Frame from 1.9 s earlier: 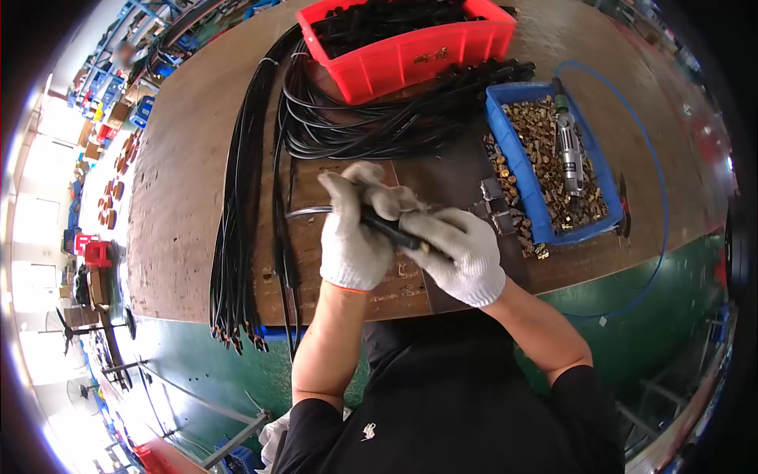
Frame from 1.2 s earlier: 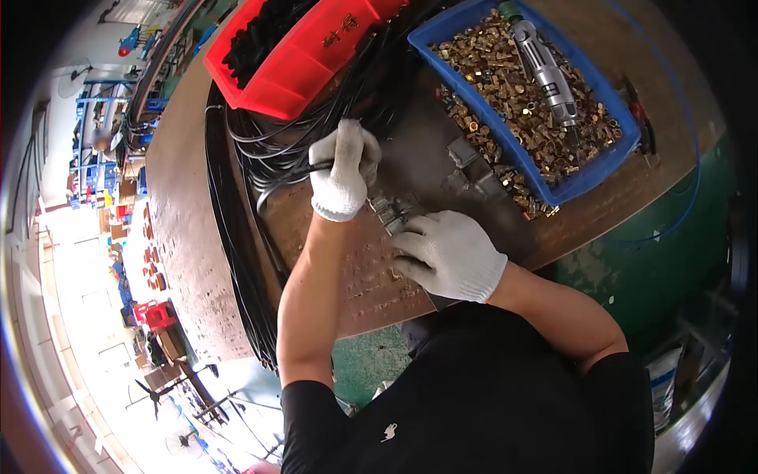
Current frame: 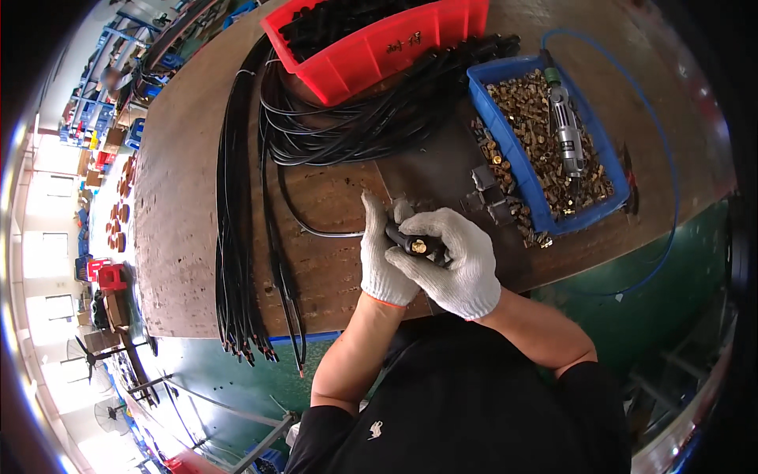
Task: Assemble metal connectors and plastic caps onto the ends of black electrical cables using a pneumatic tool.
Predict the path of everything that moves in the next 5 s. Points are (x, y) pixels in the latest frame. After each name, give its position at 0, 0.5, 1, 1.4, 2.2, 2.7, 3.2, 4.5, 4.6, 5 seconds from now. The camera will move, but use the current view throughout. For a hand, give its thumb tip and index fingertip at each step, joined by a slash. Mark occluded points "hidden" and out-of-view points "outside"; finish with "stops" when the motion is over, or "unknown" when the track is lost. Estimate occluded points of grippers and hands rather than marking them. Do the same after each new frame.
black cable with plastic cap: (314, 232) (308, 249) hidden hidden hidden hidden hidden hidden hidden hidden
black cable with plastic cap: (271, 225) (271, 225) (271, 225) (275, 237) (301, 202) (284, 217) (285, 214) (277, 233) stops
left hand: (359, 196)/(400, 217) (319, 218)/(373, 222) (371, 235)/(391, 229) (290, 306)/(274, 295) (414, 262)/(423, 241) (401, 258)/(409, 239) (400, 245)/(406, 228) (386, 246)/(396, 216) (388, 246)/(399, 215) (391, 246)/(405, 212)
right hand: (396, 256)/(410, 229) (400, 245)/(408, 213) (489, 101)/(473, 94) (469, 136)/(458, 128) (415, 279)/(411, 269) (432, 255)/(450, 245) (552, 169)/(545, 157) (449, 205)/(436, 195) (446, 208)/(430, 201) (443, 203)/(427, 204)

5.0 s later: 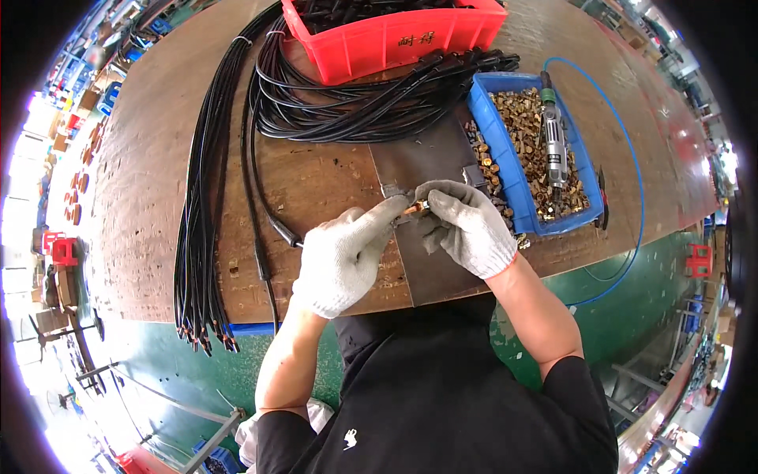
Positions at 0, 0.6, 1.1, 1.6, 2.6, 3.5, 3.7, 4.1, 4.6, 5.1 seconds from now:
silver and green pneumatic screwdriver: (553, 137) (553, 137) (553, 137) (553, 137) (584, 121) (437, 133) (420, 150) (422, 148) (415, 146) (540, 118)
black cable with plastic cap: (262, 201) (257, 203) (248, 214) (246, 219) (243, 219) (243, 212) (242, 213) (245, 211) (244, 212) (240, 216)
brass connector: (422, 205) (410, 210) (392, 202) (394, 203) (399, 201) (398, 203) hidden hidden hidden (389, 200)
left hand: (380, 231)/(399, 198) (380, 230)/(393, 204) (375, 213)/(374, 203) (377, 213)/(377, 203) (380, 212)/(379, 203) (376, 213)/(377, 203) (375, 214)/(377, 206) (374, 215)/(377, 206) (373, 213)/(376, 205) (367, 212)/(366, 201)
right hand: (438, 194)/(420, 193) (422, 199)/(410, 196) (401, 199)/(399, 191) (401, 199)/(401, 194) (573, 130)/(586, 107) (406, 148)/(405, 116) (385, 195)/(385, 162) (370, 188)/(380, 164) (365, 184)/(361, 159) (553, 77)/(533, 65)

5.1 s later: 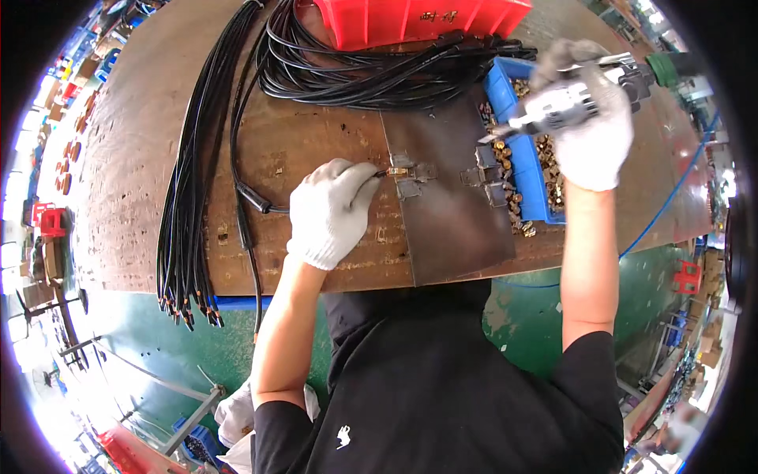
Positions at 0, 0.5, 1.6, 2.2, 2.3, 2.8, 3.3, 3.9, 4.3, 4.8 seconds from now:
silver and green pneumatic screwdriver: (574, 103) (561, 123) (568, 134) stops
black cable with plastic cap: (236, 175) (249, 172) (278, 132) (279, 127) (280, 124) (278, 131) (287, 155) (285, 166) (262, 163) (247, 151)
brass connector: (398, 172) (429, 187) (481, 139) (470, 194) (465, 228) (456, 224) (448, 220) (435, 221) hidden hidden
left hand: (373, 182)/(373, 171) (398, 201)/(401, 189) (321, 200)/(317, 150) (350, 199)/(354, 157) (362, 203)/(365, 160) (368, 219)/(375, 172) (389, 242)/(393, 199) (411, 245)/(413, 198) (387, 212)/(407, 128) (313, 88)/(375, 91)
right hand: (584, 69)/(566, 55) (548, 117)/(562, 112) (491, 127)/(473, 130) (472, 210)/(470, 179) (456, 250)/(469, 218) (426, 303)/(439, 284) (455, 237)/(460, 214) (446, 234)/(446, 217) (430, 187)/(418, 172) (410, 109)/(397, 126)

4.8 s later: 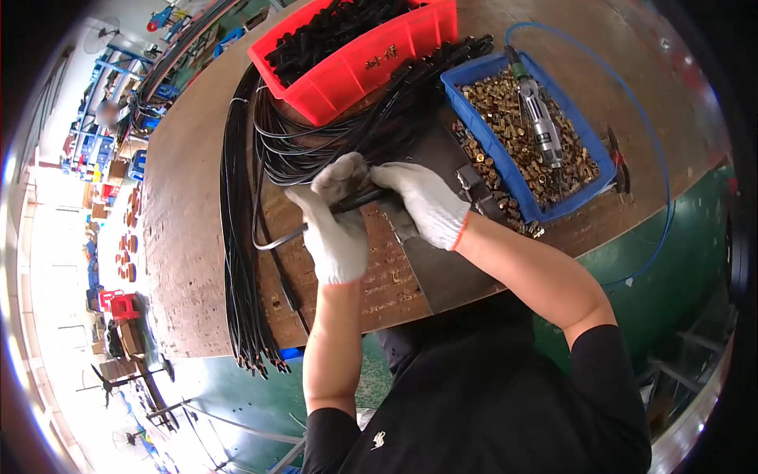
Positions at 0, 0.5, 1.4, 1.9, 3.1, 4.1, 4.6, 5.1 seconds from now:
black cable with plastic cap: (263, 246) (282, 181) (292, 249) (293, 249) hidden hidden hidden hidden
black cable with plastic cap: (281, 275) (281, 275) (281, 275) (281, 275) (290, 230) (262, 235) (281, 222) (278, 226)
brass connector: hidden hidden (396, 230) (386, 263) hidden hidden hidden hidden
left hand: (288, 189)/(343, 164) (387, 140)/(403, 151) (321, 205)/(370, 202) (343, 214)/(388, 211) (368, 282)/(325, 260) (370, 257)/(370, 246) (385, 261)/(405, 236) (385, 253)/(396, 235)
right hand: (376, 167)/(373, 184) (386, 129)/(362, 154) (393, 251)/(385, 201) (380, 276)/(367, 245) (380, 309)/(376, 285) (430, 255)/(424, 232) (426, 251)/(437, 243) (586, 152)/(572, 137)

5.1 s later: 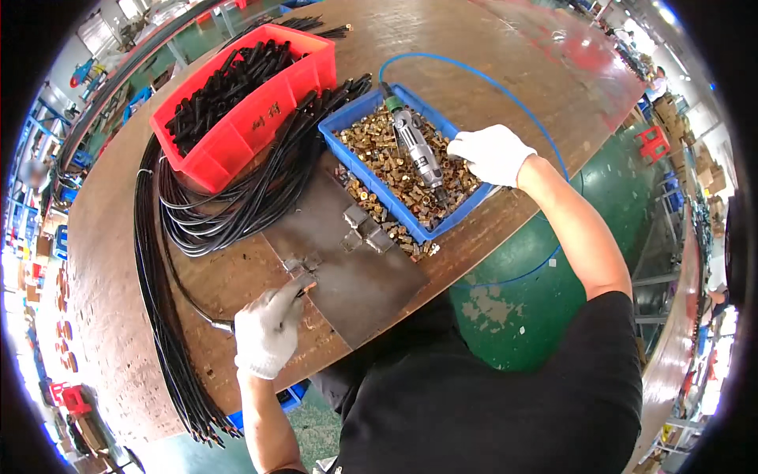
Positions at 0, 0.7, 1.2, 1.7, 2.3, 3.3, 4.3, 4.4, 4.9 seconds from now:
black cable with plastic cap: (189, 296) (181, 305) (183, 305) (178, 316) (178, 314) (182, 318) (185, 321) stops
brass connector: hidden hidden (364, 230) (304, 262) (308, 264) (303, 270) (302, 272) (302, 272) (308, 267)
left hand: (293, 304)/(299, 285) (298, 299)/(301, 274) (289, 300)/(291, 274) (284, 298)/(282, 269) (287, 295)/(288, 266) (296, 295)/(289, 278) (296, 288)/(292, 277) stops
right hand: (470, 162)/(454, 151) (468, 156)/(464, 150) (372, 216)/(357, 217) (316, 255)/(303, 253) (314, 253)/(302, 255) (306, 265)/(303, 263) (308, 265)/(306, 259) (308, 264)/(307, 259) (360, 175)/(363, 151)

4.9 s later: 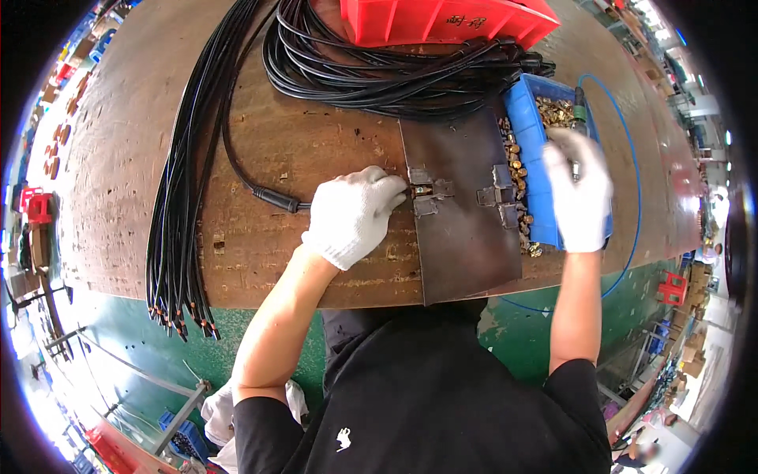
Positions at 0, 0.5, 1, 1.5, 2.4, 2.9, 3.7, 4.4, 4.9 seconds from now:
silver and green pneumatic screwdriver: (579, 124) (608, 156) (564, 146) (528, 142) (497, 144) (616, 161) (596, 169) stops
black cable with plastic cap: (239, 171) (240, 166) (240, 165) (240, 167) (240, 166) (237, 165) (255, 165) (268, 158) (293, 123)
brass connector: (422, 190) (425, 188) (421, 189) (421, 190) (419, 189) (418, 183) (445, 197) (463, 205) (521, 171)
left hand: (394, 198)/(396, 188) (399, 194)/(399, 185) (397, 196)/(398, 186) (396, 196)/(397, 185) (396, 193)/(396, 187) (396, 190)/(394, 182) (415, 212)/(413, 197) (431, 227)/(442, 200) (330, 187)/(336, 153)
right hand: (542, 151)/(553, 133) (595, 155)/(611, 140) (566, 120)/(557, 85) (453, 154)/(464, 114) (415, 163)/(426, 133) (568, 115)/(541, 109) (546, 140)/(539, 125) (476, 193)/(459, 194) (541, 154)/(518, 156)

